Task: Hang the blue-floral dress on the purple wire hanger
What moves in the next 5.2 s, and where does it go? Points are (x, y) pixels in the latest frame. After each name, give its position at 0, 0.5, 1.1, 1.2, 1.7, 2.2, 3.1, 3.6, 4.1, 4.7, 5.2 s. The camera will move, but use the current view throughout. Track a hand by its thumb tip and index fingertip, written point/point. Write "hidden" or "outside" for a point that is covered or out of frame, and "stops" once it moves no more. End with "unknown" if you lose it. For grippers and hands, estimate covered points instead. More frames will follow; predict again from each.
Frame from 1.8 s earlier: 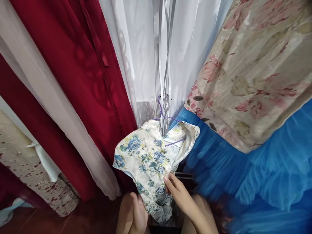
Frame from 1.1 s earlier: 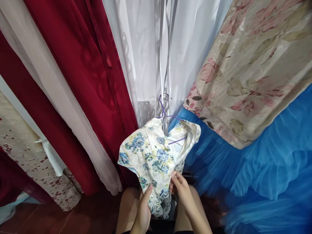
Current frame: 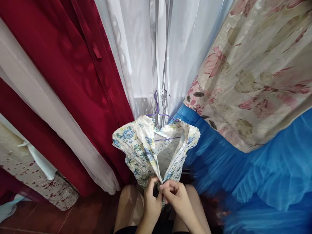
blue-floral dress: (152, 156) (153, 154) (154, 155) (159, 163) (150, 154) (163, 160) (192, 184) (166, 163) (162, 154) (167, 161) (123, 213)
purple wire hanger: (158, 116) (159, 116) (157, 117) (157, 117) (157, 117) (157, 117) (157, 117) (157, 117) (157, 117) (135, 117) (128, 156)
left hand: (163, 185)/(161, 182) (161, 185)/(161, 191) (160, 180)/(163, 177) (154, 155)/(155, 145) (126, 120)/(128, 120) (136, 145)/(136, 146) (174, 188)/(167, 188) (136, 148)/(130, 155) (130, 121)/(131, 116) (129, 116)/(128, 125) (162, 133)/(165, 138)
right hand: (160, 184)/(164, 195) (161, 172)/(165, 185) (160, 134)/(159, 138) (162, 137)/(162, 143) (156, 144)/(161, 150) (170, 158)/(172, 166) (207, 152)/(209, 152) (179, 127)/(178, 124) (184, 129)/(181, 126) (198, 120)/(185, 128) (185, 151)/(185, 157)

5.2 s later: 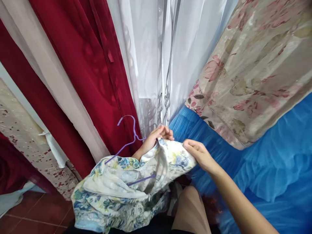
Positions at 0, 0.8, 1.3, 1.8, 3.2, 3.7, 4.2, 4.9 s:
blue-floral dress: (129, 189) (167, 160) (158, 155) (167, 153) (161, 146) (178, 161) (174, 184) (162, 163)
purple wire hanger: (135, 142) (169, 114) stops
left hand: (164, 125)/(166, 131) (147, 162)/(145, 160) (150, 166)/(147, 164) (161, 173)/(157, 167) (130, 116)/(131, 117) (156, 152)/(156, 154) (178, 161)/(180, 163) (128, 140)/(130, 139)
right hand: (183, 142)/(183, 148) (211, 143)/(215, 140) (163, 160)/(162, 168) (167, 169)/(171, 179) (166, 144)/(171, 150) (199, 161)/(197, 164) (183, 170)/(176, 174) (182, 148)/(183, 140)

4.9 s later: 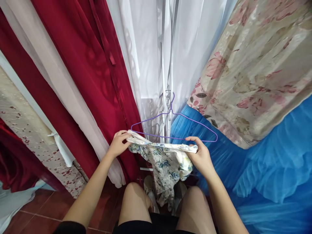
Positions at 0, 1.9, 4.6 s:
blue-floral dress: (165, 162) (164, 154) (167, 151)
purple wire hanger: (171, 116) (169, 114) (162, 114)
left hand: (131, 140)/(133, 139) (127, 126)/(129, 126) (161, 176)/(161, 173)
right hand: (184, 148)/(185, 140) (212, 134)/(200, 136) (158, 170)/(160, 180)

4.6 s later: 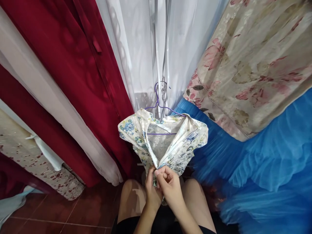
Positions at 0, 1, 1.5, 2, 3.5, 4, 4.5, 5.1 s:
blue-floral dress: (163, 148) (159, 156) (154, 141) (174, 143) (204, 198) (208, 199) (178, 159) (161, 147)
left hand: (159, 174)/(158, 172) (154, 130)/(158, 127) (114, 121)/(116, 122) (145, 143)/(144, 143) (164, 203)/(160, 194) (187, 199)/(178, 195) (164, 168)/(157, 173) (125, 132)/(127, 131)
right hand: (155, 170)/(158, 179) (159, 127)/(162, 134) (154, 143)/(158, 148) (168, 152)/(171, 159) (227, 187)/(229, 182) (235, 190)/(240, 186) (194, 118)/(193, 118) (180, 120)/(173, 116)

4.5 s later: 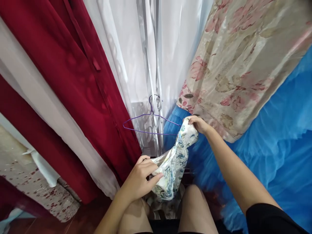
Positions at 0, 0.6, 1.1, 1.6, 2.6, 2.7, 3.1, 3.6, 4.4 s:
blue-floral dress: (175, 164) (159, 153) (159, 152) (160, 152) (163, 174) (170, 165) (164, 163) (166, 162) (159, 161)
purple wire hanger: (153, 117) (153, 117) (153, 117) (150, 112) (167, 117) (175, 107) (160, 113) (161, 117) (163, 118)
left hand: (162, 173)/(156, 179) (124, 140)/(125, 139) (121, 132)/(127, 133) (133, 123)/(131, 125) unknown
right hand: (187, 123)/(186, 123) (174, 127)/(168, 123) (177, 125)/(171, 121) (185, 116)/(186, 121) (208, 138)/(205, 140) (211, 130)/(208, 131) (197, 129)/(194, 131) (203, 128)/(199, 129) (165, 155)/(168, 159)

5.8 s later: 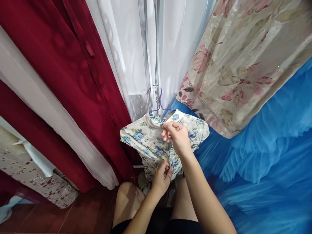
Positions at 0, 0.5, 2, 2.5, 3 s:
blue-floral dress: (161, 146) (164, 151) (186, 162) (183, 191) (163, 168)
left hand: (171, 168)/(171, 171) (163, 127)/(164, 124) (176, 154)/(179, 156) (174, 193)/(170, 197) (125, 147)/(125, 146)
right hand: (164, 123)/(164, 128) (167, 127)/(168, 133) unknown

